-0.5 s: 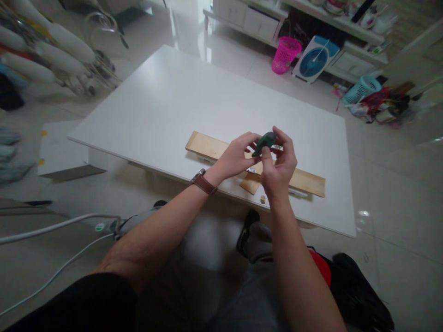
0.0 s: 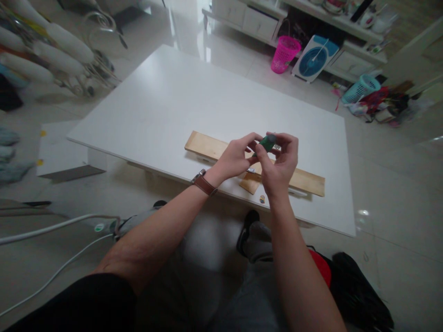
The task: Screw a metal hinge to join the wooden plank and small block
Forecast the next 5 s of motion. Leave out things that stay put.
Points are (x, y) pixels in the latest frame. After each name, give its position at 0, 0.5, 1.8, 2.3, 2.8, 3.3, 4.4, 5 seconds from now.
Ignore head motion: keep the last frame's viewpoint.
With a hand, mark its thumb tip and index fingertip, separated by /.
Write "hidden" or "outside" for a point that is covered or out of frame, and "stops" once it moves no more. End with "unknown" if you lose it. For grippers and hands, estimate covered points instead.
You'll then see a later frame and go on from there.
green-handled screwdriver: (266, 145) (264, 143) (265, 144) (266, 145) (301, 166) (288, 179) (289, 174) (283, 169)
left hand: (260, 157)/(264, 146) (260, 155)/(268, 139) (259, 156)/(263, 144) (257, 160)/(263, 142) (243, 162)/(251, 154) (246, 161)/(253, 157) (247, 166)/(252, 167) (240, 182)/(247, 180)
right hand: (257, 147)/(271, 135) (265, 148)/(271, 129) (256, 146)/(268, 139) (263, 146)/(273, 133) (307, 162)/(322, 155) (285, 182)/(292, 176) (289, 174)/(301, 167) (285, 167)/(300, 161)

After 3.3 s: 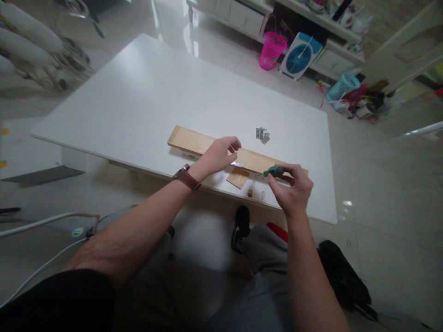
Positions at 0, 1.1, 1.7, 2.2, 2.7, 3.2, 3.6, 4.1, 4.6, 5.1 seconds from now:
green-handled screwdriver: (273, 172) (273, 167) (267, 161) (264, 162) (263, 162) (263, 162) (262, 163) (260, 162) (255, 159) (257, 157)
left hand: (233, 155)/(239, 152) (234, 160)/(239, 162) (228, 177)/(235, 175) (230, 178)/(238, 175) (230, 179)/(237, 178) stops
right hand: (270, 175)/(277, 168) (273, 166)/(284, 159) (269, 159)/(282, 153) (268, 159)/(283, 153) (267, 160)/(281, 154) (266, 160)/(280, 154) (266, 160)/(279, 153) (261, 160)/(274, 153) (257, 160)/(265, 142) (252, 163)/(266, 140)

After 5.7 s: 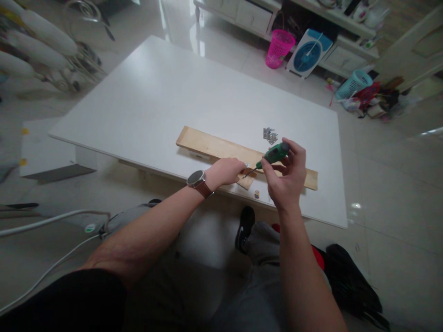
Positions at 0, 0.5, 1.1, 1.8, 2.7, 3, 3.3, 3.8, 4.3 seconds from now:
green-handled screwdriver: (268, 158) (275, 160) (286, 158) (286, 156) (288, 156) (291, 156) (289, 155) (285, 153) (282, 155)
small wooden block: (246, 183) (246, 181) (244, 182) (237, 183) (235, 183) (237, 181) stops
left hand: (237, 175)/(241, 175) (234, 188)/(246, 178) (244, 189)/(235, 175) (232, 188)/(235, 178) (234, 187)/(234, 169) (236, 183)/(235, 169) (239, 181)/(235, 169) (241, 179)/(233, 171) (238, 176)/(234, 172)
right hand: (263, 162)/(280, 140) (271, 162)/(288, 142) (281, 160)/(300, 141) (280, 158)/(300, 140) (282, 156)/(306, 140) (283, 157)/(313, 138) (282, 155)/(311, 138) (278, 155)/(305, 140) (275, 156)/(300, 140)

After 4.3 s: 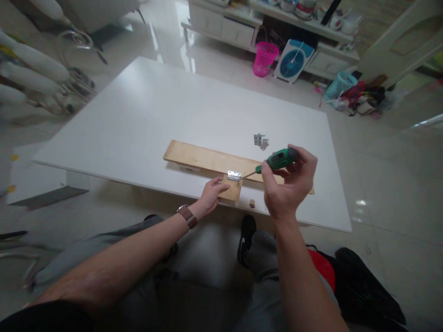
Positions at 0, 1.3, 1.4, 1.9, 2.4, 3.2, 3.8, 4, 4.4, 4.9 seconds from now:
green-handled screwdriver: (271, 163) (265, 162) (263, 162) (256, 156) stops
right hand: (264, 165)/(286, 146) (259, 165)/(278, 147) (258, 164)/(277, 144) (257, 162)/(265, 133) (260, 161)/(264, 134) (260, 161)/(264, 137) (262, 160)/(265, 134) (262, 160)/(268, 134) (264, 160)/(265, 136) (261, 161)/(264, 135)

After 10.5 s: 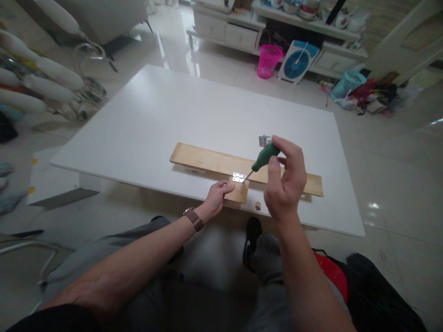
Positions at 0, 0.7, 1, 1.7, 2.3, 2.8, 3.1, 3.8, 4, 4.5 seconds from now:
right hand: (271, 159)/(268, 140) (266, 159)/(266, 142) (273, 160)/(265, 140) (267, 160)/(267, 142) (261, 158)/(262, 144) (267, 159)/(269, 140) (267, 158)/(268, 143) (270, 160)/(269, 140) stops

